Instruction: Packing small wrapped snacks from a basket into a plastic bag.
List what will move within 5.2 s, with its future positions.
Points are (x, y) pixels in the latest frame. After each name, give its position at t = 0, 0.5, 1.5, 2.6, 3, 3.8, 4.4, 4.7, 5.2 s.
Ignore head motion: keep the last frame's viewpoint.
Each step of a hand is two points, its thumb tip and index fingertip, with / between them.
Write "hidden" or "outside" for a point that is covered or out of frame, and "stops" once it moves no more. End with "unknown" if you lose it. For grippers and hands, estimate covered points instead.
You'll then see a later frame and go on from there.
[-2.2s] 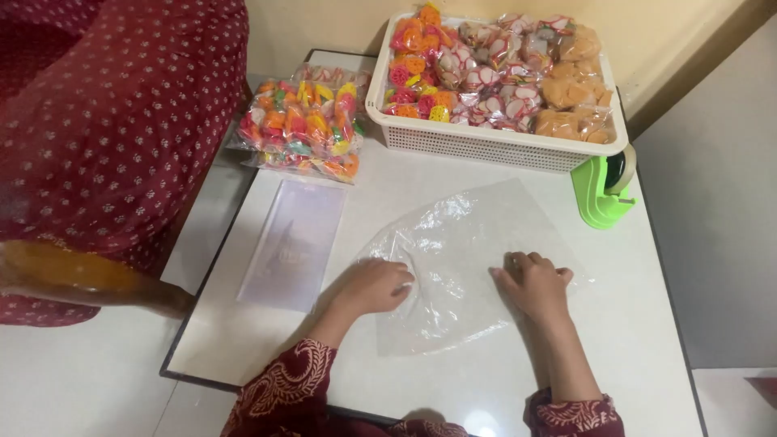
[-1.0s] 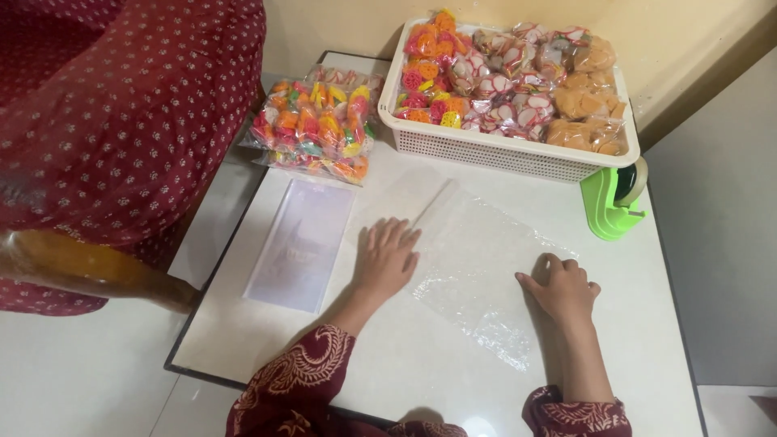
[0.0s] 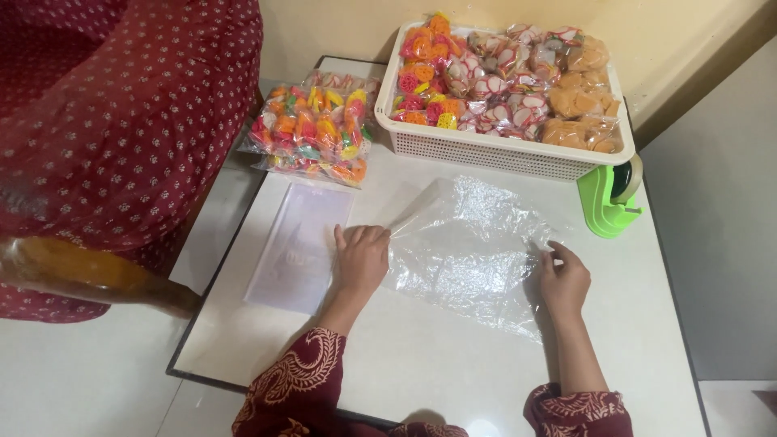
clear plastic bag: (467, 255) (463, 268) (447, 272) (443, 266) (441, 250) (448, 249) stops
left hand: (384, 242)/(390, 235) (442, 253)/(441, 224) (437, 247)/(452, 229) (405, 229)/(410, 216) (401, 226)/(404, 215) (417, 225)/(414, 213) (452, 183)/(460, 179) (485, 129)/(493, 121) (546, 54)/(544, 35)
right hand: (547, 255)/(550, 244) (554, 252)/(542, 242) (419, 298)/(416, 265) (466, 341)/(436, 298) (498, 250)/(511, 207) (538, 251)/(533, 239) (562, 181)/(560, 170) (545, 109)/(543, 102) (558, 65)/(573, 22)

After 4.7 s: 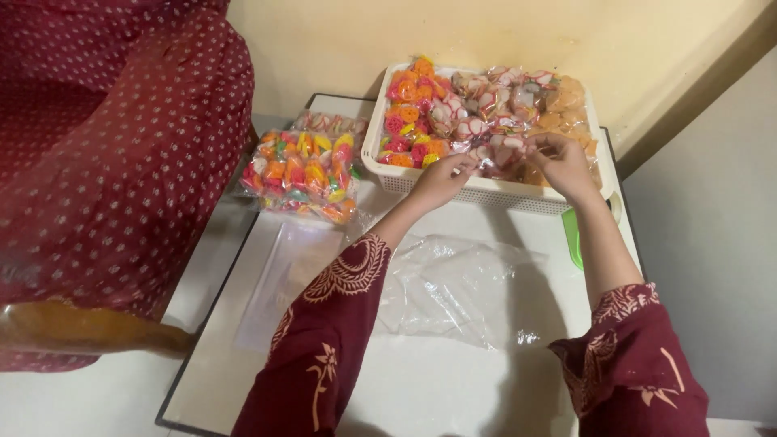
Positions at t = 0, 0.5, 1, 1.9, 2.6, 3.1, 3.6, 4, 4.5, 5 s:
red-and-white snack packet: hidden (529, 90) (541, 91) (564, 277) (541, 295) (515, 293) (496, 293) (482, 266) stops
left hand: (469, 172)/(477, 164) (526, 99)/(525, 80) (554, 97)/(551, 81) (505, 308)/(502, 259) (508, 286)/(513, 255) (505, 287)/(513, 259) (507, 288)/(512, 262) (476, 248)/(482, 235) (439, 125)/(435, 112) (448, 116)/(438, 105)
right hand: (527, 152)/(525, 145) (541, 105)/(553, 64) (537, 92)/(537, 71) (586, 279)/(580, 278) (565, 285)/(562, 285) (533, 287)/(530, 286) (566, 289)/(559, 274) (614, 239)/(617, 230) (465, 128)/(466, 118) (441, 120)/(446, 114)

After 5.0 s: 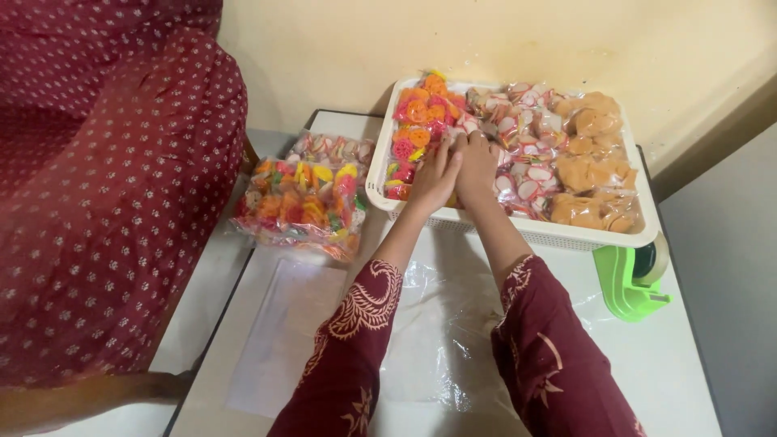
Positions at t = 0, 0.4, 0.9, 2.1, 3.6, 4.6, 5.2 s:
clear plastic bag: (439, 337) (439, 337) (439, 337) (465, 339) (472, 353) (472, 353) (477, 345)
red-and-white snack packet: (459, 136) (485, 147) (632, 328) (533, 364) (495, 367) (495, 367) (502, 370)
red-and-white snack packet: hidden hidden hidden hidden (494, 150) (527, 223) (595, 338)
left hand: (463, 153)/(451, 137) (481, 184)/(480, 154) (566, 363)/(569, 306) (521, 352)/(524, 337) (492, 158)/(501, 146) (529, 246)/(534, 214) (519, 349)/(517, 329)
right hand: (454, 149)/(460, 141) (485, 156)/(491, 140) (603, 305)/(634, 286) (530, 339)/(542, 337) (491, 187)/(491, 150) (517, 231)/(529, 204) (606, 340)/(606, 341)

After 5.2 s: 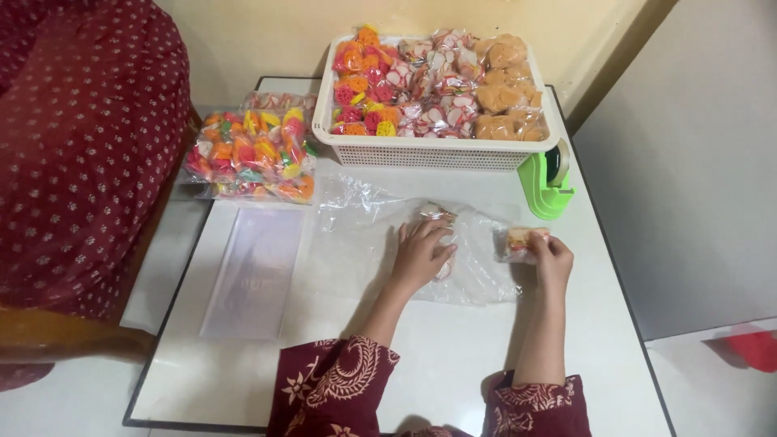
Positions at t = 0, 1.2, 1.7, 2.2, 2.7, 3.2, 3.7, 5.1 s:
red-and-white snack packet: (442, 265) hidden (424, 268) stops
red-and-white snack packet: (524, 244) (444, 233) (438, 234) (438, 234) (438, 234) (438, 234) (438, 227) (417, 219)
red-and-white snack packet: hidden hidden hidden (453, 115) (449, 112) (494, 106) (546, 235) (458, 236)
left hand: (456, 248)/(453, 235) (456, 244)/(456, 233) (436, 201)/(443, 191) (447, 124)/(444, 110) (451, 113)/(450, 99) (477, 142)/(479, 103) (463, 248)/(461, 225) (458, 243)/(462, 235)
right hand: (527, 234)/(529, 238) (497, 237)/(494, 224) (516, 187)/(516, 180) (451, 130)/(458, 99) (451, 125)/(455, 100) (514, 103)/(507, 94) (553, 223)/(563, 230) (480, 254)/(468, 239)

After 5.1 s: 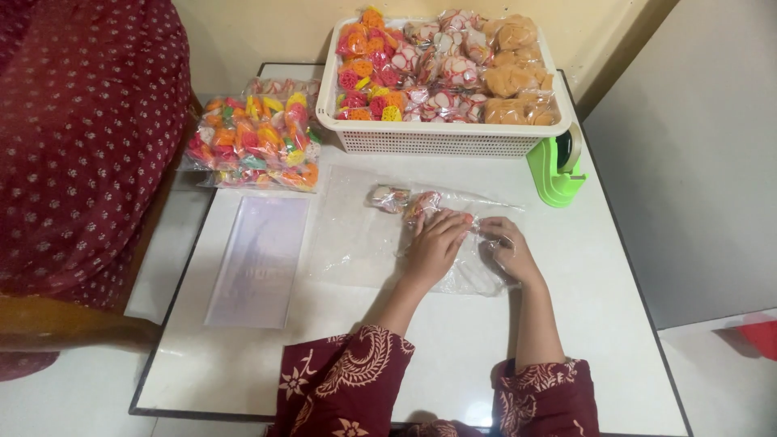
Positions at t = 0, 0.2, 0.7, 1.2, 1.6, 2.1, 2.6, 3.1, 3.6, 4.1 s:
red-and-white snack packet: hidden hidden hidden hidden (444, 81) (447, 85) (557, 195) (536, 235) (510, 234) (473, 251)
left hand: (465, 234)/(469, 225) (464, 235)/(469, 225) (454, 169)/(461, 155) (449, 92)/(443, 81) (455, 86)/(447, 78) (444, 100)/(443, 85) (481, 242)/(483, 217) (461, 245)/(466, 237) (457, 237)/(465, 229) (460, 242)/(471, 232)
right hand: (487, 245)/(475, 230) (505, 234)/(494, 225) (518, 156)/(518, 146) (451, 94)/(451, 65) (452, 88)/(449, 62) (447, 99)/(457, 64) (548, 189)/(593, 176) (529, 230)/(547, 216) (501, 241)/(524, 219) (467, 253)/(483, 253)

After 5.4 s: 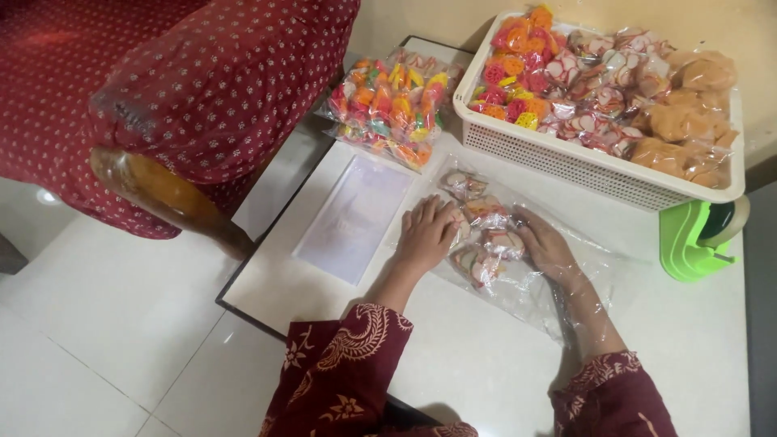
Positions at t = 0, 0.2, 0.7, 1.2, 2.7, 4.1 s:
clear plastic bag: (510, 249) (518, 252) (557, 311) (555, 308) (560, 320) (560, 318)
red-and-white snack packet: (456, 227) (463, 225) (527, 244) (520, 240) (531, 239) (532, 230)
red-and-white snack packet: (486, 211) (486, 211) (486, 211) (566, 254) hidden (587, 273)
red-and-white snack packet: (503, 243) (506, 246) (546, 288) (553, 292) hidden (580, 319)
left hand: (457, 223)/(454, 205) (468, 222)/(468, 202) (537, 243)/(548, 232) (508, 246)/(502, 223) (511, 246)/(516, 223) (521, 241)/(531, 219)
right hand: (522, 227)/(515, 208) (525, 230)/(514, 231) (568, 294)/(574, 285) (571, 255)/(586, 244) (537, 256)/(558, 236) (514, 234)/(537, 231)

